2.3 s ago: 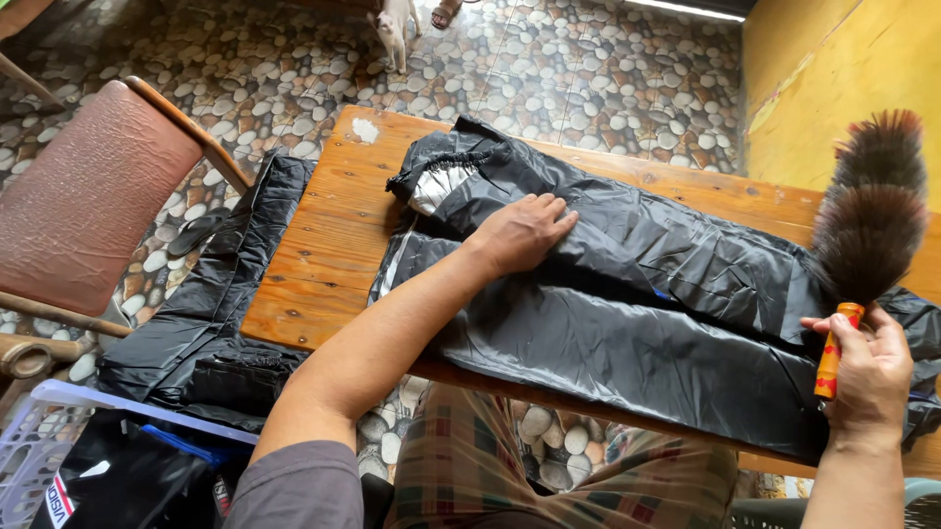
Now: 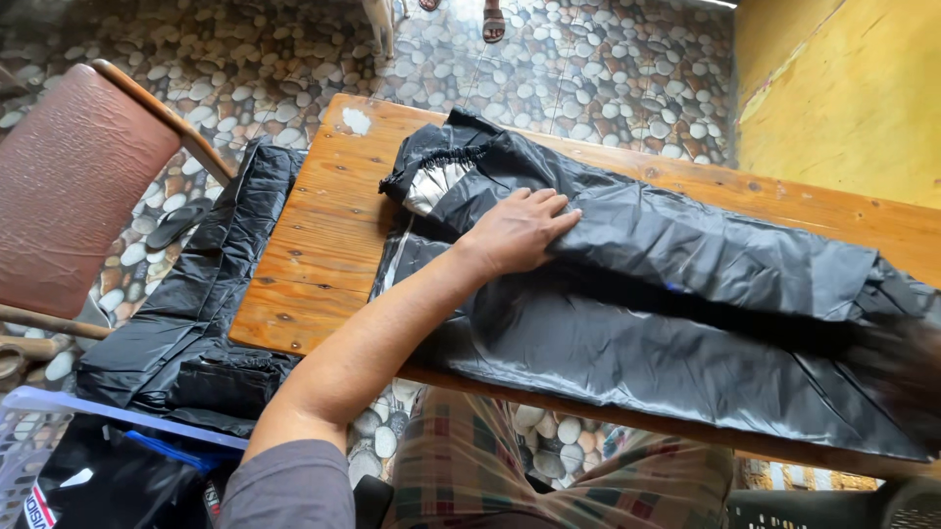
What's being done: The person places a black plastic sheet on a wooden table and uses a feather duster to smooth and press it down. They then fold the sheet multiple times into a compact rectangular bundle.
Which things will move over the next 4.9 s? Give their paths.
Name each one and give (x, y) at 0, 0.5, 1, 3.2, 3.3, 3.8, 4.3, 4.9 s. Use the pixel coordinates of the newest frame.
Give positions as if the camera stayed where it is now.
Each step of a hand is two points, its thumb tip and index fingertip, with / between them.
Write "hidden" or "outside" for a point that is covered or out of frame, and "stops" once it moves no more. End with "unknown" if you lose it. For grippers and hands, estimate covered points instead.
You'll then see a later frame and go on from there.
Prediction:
black plastic sheet: (654, 294) (648, 287) (658, 293) (657, 257) (661, 253) (648, 236) (646, 235) (641, 248)
left hand: (554, 254)/(574, 216) (486, 232)/(464, 180) (461, 215)/(440, 166) (427, 191)/(424, 182) (440, 157)/(433, 153) (549, 169)/(522, 134) (512, 163)/(493, 136) (490, 152)/(482, 131)

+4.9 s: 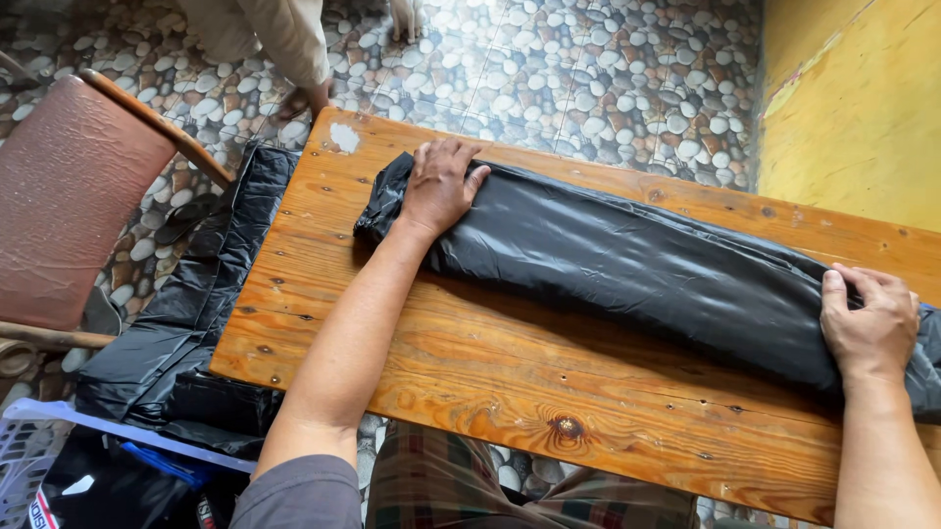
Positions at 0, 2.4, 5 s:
black plastic sheet: (647, 275) (614, 265) (631, 281)
left hand: (488, 171)/(480, 148) (485, 201)/(472, 167) (436, 189)/(423, 171)
right hand: (831, 274)/(837, 268) (681, 253)/(712, 215) (789, 374)/(794, 330)

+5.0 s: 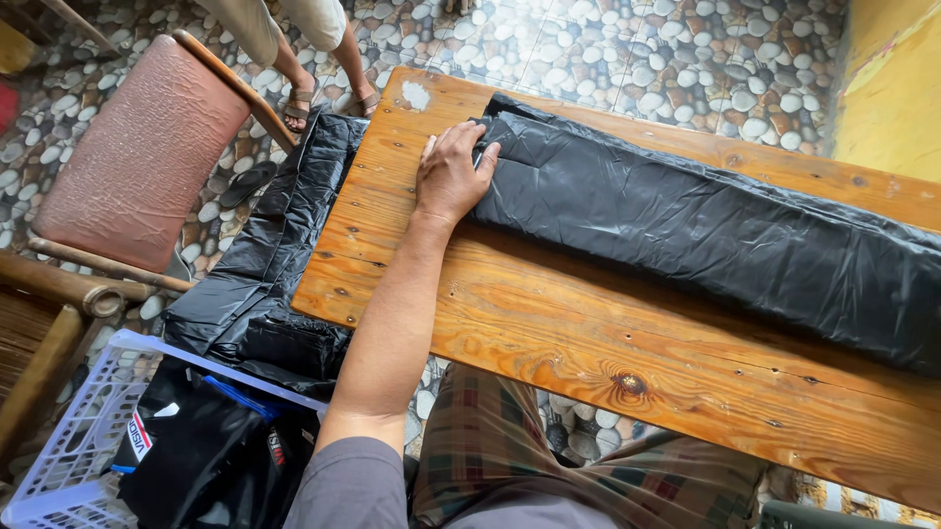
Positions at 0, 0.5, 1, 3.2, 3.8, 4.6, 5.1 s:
black plastic sheet: (706, 232) (718, 238) (718, 238) (720, 242) (694, 279) (730, 184) (754, 246)
feather duster with orange handle: hidden (594, 266) (666, 282) hidden hidden hidden hidden
left hand: (497, 147)/(483, 129) (468, 147)/(477, 128) (485, 127)/(474, 115) (553, 162)/(546, 93) (561, 218)/(543, 174) (574, 175)/(572, 176) (513, 235)/(499, 192)
right hand: (867, 343)/(875, 300) (633, 364)/(637, 305) (695, 373)/(692, 324) (897, 276)/outside (846, 306)/(904, 300) outside unknown

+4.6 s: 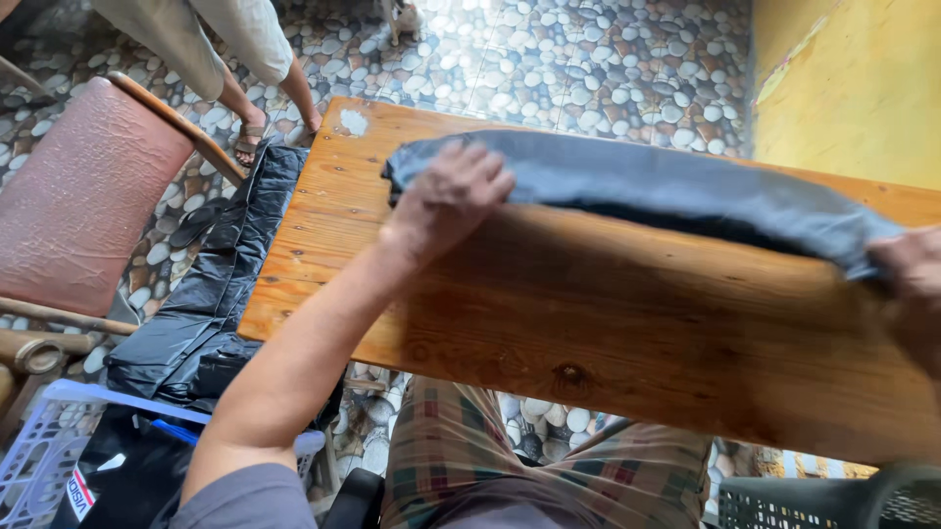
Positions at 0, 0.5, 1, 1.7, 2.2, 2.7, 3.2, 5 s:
black plastic sheet: (647, 182) (667, 233) (659, 232) stops
feather duster with orange handle: hidden hidden (903, 279) (489, 273) (597, 288) (841, 305) (786, 296) hidden
left hand: (499, 180)/(497, 181) (455, 241)/(439, 202) (451, 243)/(435, 204) (425, 213)/(409, 181) (447, 229)/(431, 200) (439, 230)/(430, 203) (437, 231)/(428, 203) (441, 207)/(423, 184)

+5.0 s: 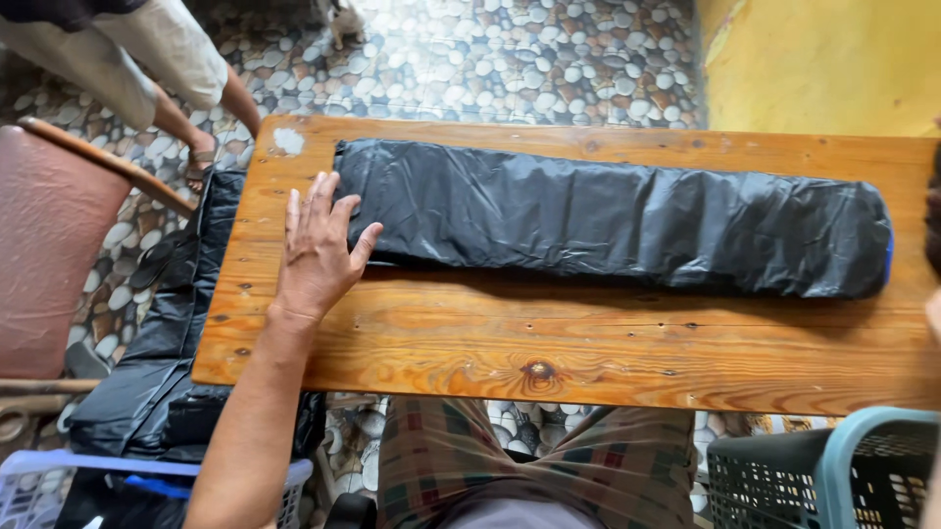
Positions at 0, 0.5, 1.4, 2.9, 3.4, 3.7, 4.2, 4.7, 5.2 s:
black plastic sheet: (610, 220) (606, 214) (601, 216) (624, 242) (620, 245) (599, 169) (585, 231) (577, 225) (573, 226)
left hand: (381, 225)/(360, 203) (524, 206)/(505, 168) (404, 185)/(392, 153) (380, 191)/(370, 181) (361, 192)/(352, 171) (327, 176)/(304, 145) (255, 241)/(298, 210) (501, 237)/(484, 182) (414, 216)/(397, 181)

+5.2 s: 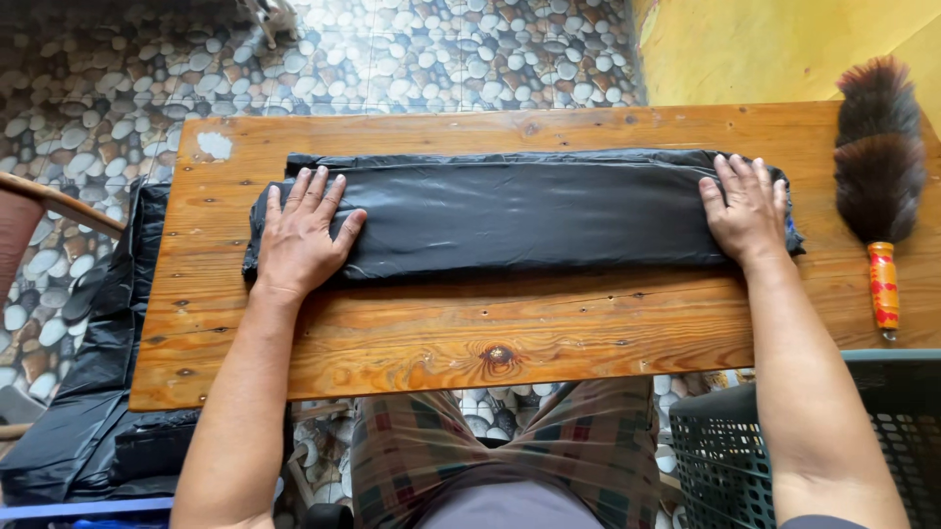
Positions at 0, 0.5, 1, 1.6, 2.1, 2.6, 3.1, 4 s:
black plastic sheet: (526, 213) (547, 214) (552, 217) (552, 217) (552, 217) (552, 217) (543, 216) (561, 248)
feather duster with orange handle: (879, 188) (814, 209) (760, 226) (338, 266) (640, 252) (653, 259) (782, 221) (864, 348)
left hand: (363, 216)/(343, 181) (300, 209)/(279, 194) (303, 212)/(278, 201) (293, 208)/(276, 199) (289, 210)/(277, 200) (314, 200)/(296, 180) (439, 197)/(439, 156) (454, 347)/(465, 336)

